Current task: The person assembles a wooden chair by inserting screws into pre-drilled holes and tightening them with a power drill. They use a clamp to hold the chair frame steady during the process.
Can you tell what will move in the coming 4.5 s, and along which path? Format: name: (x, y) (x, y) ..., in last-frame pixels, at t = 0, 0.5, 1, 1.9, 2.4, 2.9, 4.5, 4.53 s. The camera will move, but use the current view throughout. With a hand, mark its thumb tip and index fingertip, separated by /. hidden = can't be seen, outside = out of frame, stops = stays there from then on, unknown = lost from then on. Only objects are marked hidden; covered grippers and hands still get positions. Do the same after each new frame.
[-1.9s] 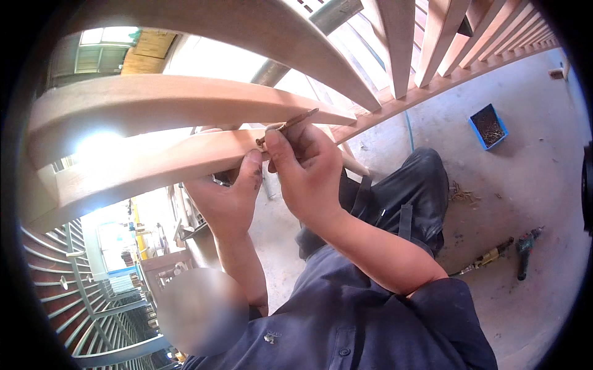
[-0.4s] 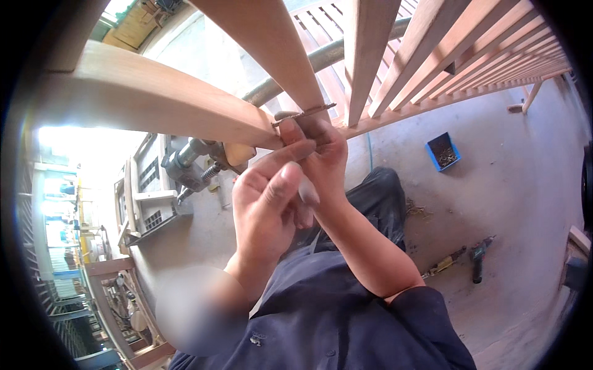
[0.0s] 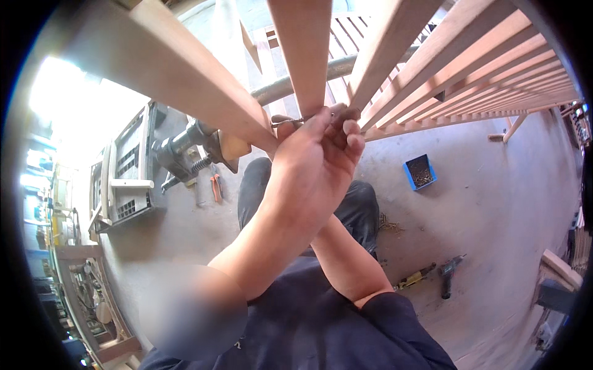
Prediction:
long thin metal drill bit: (302, 120) (307, 119) (316, 116) (310, 118) (307, 121) (303, 118) (296, 119) (296, 119)
left hand: (321, 112)/(339, 108) (321, 115)/(339, 119) (300, 118)/(310, 122) (289, 119)/(296, 113) (294, 117)/(297, 123) (285, 118)/(291, 122) (274, 115)/(288, 117) (274, 115)/(288, 116)
right hand: (288, 157)/(279, 151) (361, 117)/(350, 122) (338, 101)/(333, 122) (337, 101)/(331, 123) (331, 111)/(326, 123) (328, 107)/(324, 123) (328, 111)/(330, 130) (328, 111)/(330, 130)

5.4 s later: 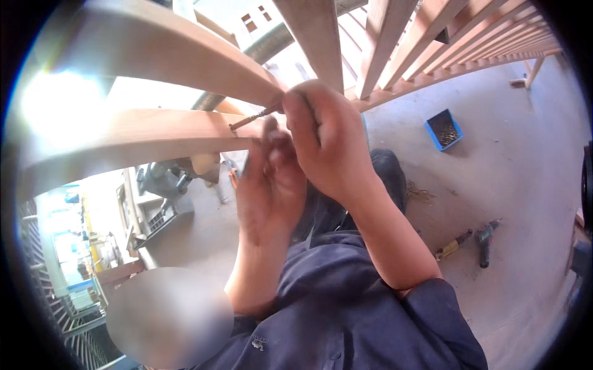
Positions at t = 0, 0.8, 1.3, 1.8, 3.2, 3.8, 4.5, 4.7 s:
long thin metal drill bit: (260, 114) (293, 141) (277, 134) (288, 139) hidden hidden hidden hidden
metal pipe clamp: (208, 102) (161, 205) (154, 216) (168, 204) (168, 153) (183, 137) (178, 144) (174, 147)
left hand: (252, 139)/(267, 124) (141, 207)/(150, 197) (138, 191)/(145, 191) (148, 170)/(162, 146) (137, 203)/(157, 196) (170, 165)/(183, 157) (186, 190)/(187, 180) (177, 202)/(188, 188)
right hand: (291, 100)/(293, 106) (312, 144)/(308, 135) (294, 150)/(293, 134) (298, 157)/(304, 134) (216, 157)/(225, 164) (212, 152)/(223, 153) (203, 159)/(214, 148) (205, 158)/(214, 150)

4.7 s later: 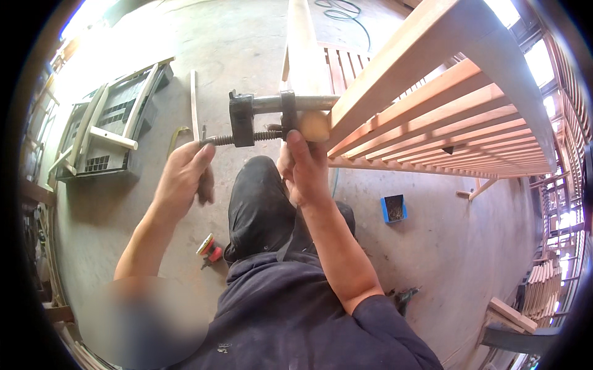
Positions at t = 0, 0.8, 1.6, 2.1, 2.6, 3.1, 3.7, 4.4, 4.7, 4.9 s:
long thin metal drill bit: hidden hidden hidden hidden (303, 148) (306, 148) (267, 182) (305, 181) (365, 200) (360, 182)
metal pipe clamp: (287, 105) (293, 107) (283, 104) (270, 101) (267, 98) (272, 100) (270, 93) (308, 72) stops
left hand: (214, 149)/(216, 145) (217, 132)/(229, 124) (242, 149)/(207, 80) (230, 119)/(265, 84) (218, 133)/(256, 82) (202, 125)/(204, 110) (202, 145)/(183, 85) (219, 72)/(258, 48) (298, 170)/(291, 63) (359, 154)/(304, 67)
right hand: (292, 132)/(294, 132) (289, 133)/(291, 136) (285, 135)/(287, 133) (284, 129)/(284, 139) (284, 128)/(284, 140) (285, 131)/(288, 146) (290, 123)/(280, 132) (324, 171)/(297, 167) (400, 182)/(363, 183) (388, 179)/(354, 179)

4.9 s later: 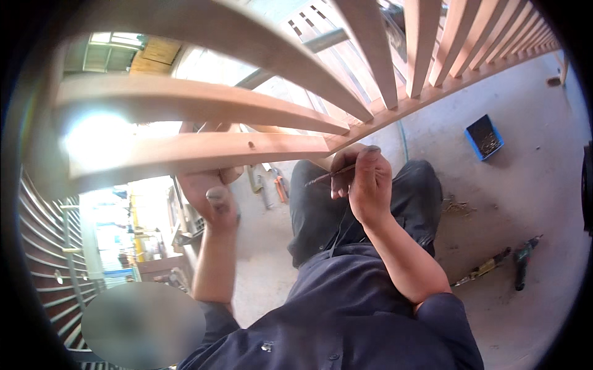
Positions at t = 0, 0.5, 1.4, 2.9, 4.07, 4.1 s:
long thin metal drill bit: (334, 173) (305, 162) (261, 154) (278, 127) (284, 121) (284, 121)
left hand: (217, 200)/(189, 128) (175, 183)/(169, 153) (165, 188)/(164, 146) (219, 157)/(248, 131) (186, 164)/(238, 120) (186, 164)/(238, 121)
right hand: (373, 147)/(335, 167) (310, 173)/(297, 157) (264, 166)/(268, 151) (262, 127)/(264, 142) (267, 120)/(274, 116) (268, 121)/(275, 116)

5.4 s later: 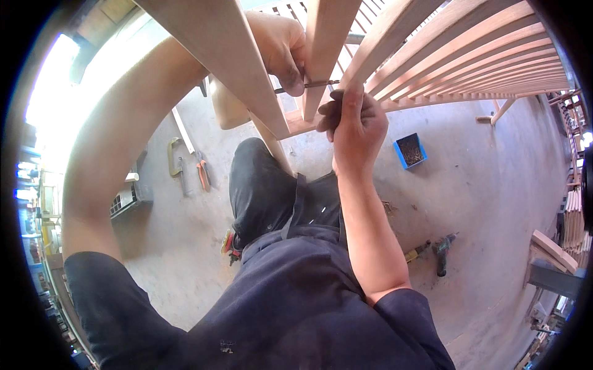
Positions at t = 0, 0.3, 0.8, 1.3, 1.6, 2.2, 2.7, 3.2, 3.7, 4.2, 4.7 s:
long thin metal drill bit: (309, 85) (309, 85) (315, 83) (321, 83) (314, 85) (305, 84) (296, 84) (307, 85) (301, 92) (325, 93) (326, 94)
left hand: (301, 93)/(302, 90) (302, 100)/(303, 89) (310, 102)/(301, 99) (308, 100)/(298, 96) (299, 95)/(287, 91) (290, 83)/(288, 72) (294, 71)/(291, 68) (300, 66)/(293, 67) (294, 59)/(285, 64) (280, 53)/(269, 58) (143, 128)/(147, 97)
right hand: (352, 83)/(331, 105) (342, 69)/(334, 93) (346, 71)/(341, 95) (344, 71)/(335, 94) (342, 66)/(335, 92) (327, 77)/(326, 92) (316, 92)/(325, 100) (316, 98)/(322, 103) (314, 112)/(317, 109) (327, 108)/(334, 105) (327, 111)/(334, 104)

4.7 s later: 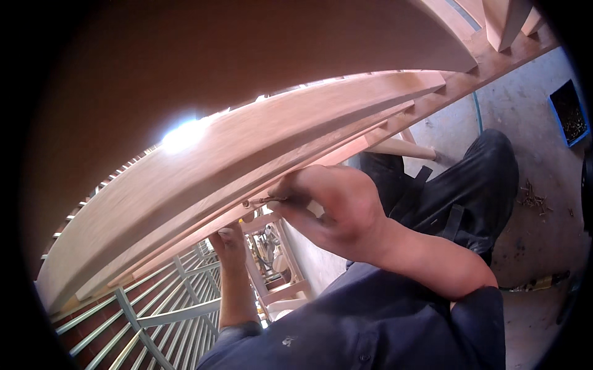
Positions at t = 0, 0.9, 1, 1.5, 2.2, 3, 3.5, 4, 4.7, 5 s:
long thin metal drill bit: (267, 200) (266, 201) (268, 198) (274, 179) (275, 172) (298, 189) (302, 209) (291, 187) (281, 181) (276, 175)
left hand: (213, 229)/(212, 202) (222, 218)/(230, 187) (224, 216)/(229, 185) (233, 209)/(233, 176) (226, 223)/(247, 162) (233, 212)/(249, 158) (236, 210)/(246, 154) (226, 222)/(243, 166) (220, 229)/(246, 164) (220, 231)/(251, 165)
right hand: (284, 210)/(293, 194) (263, 211)/(265, 199) (263, 209)/(265, 198) (266, 191)/(269, 184) (259, 176)/(276, 178) (295, 192)/(290, 180) (306, 216)/(296, 200) (306, 201)/(311, 188) (271, 184)/(274, 177) (265, 185)/(276, 183)

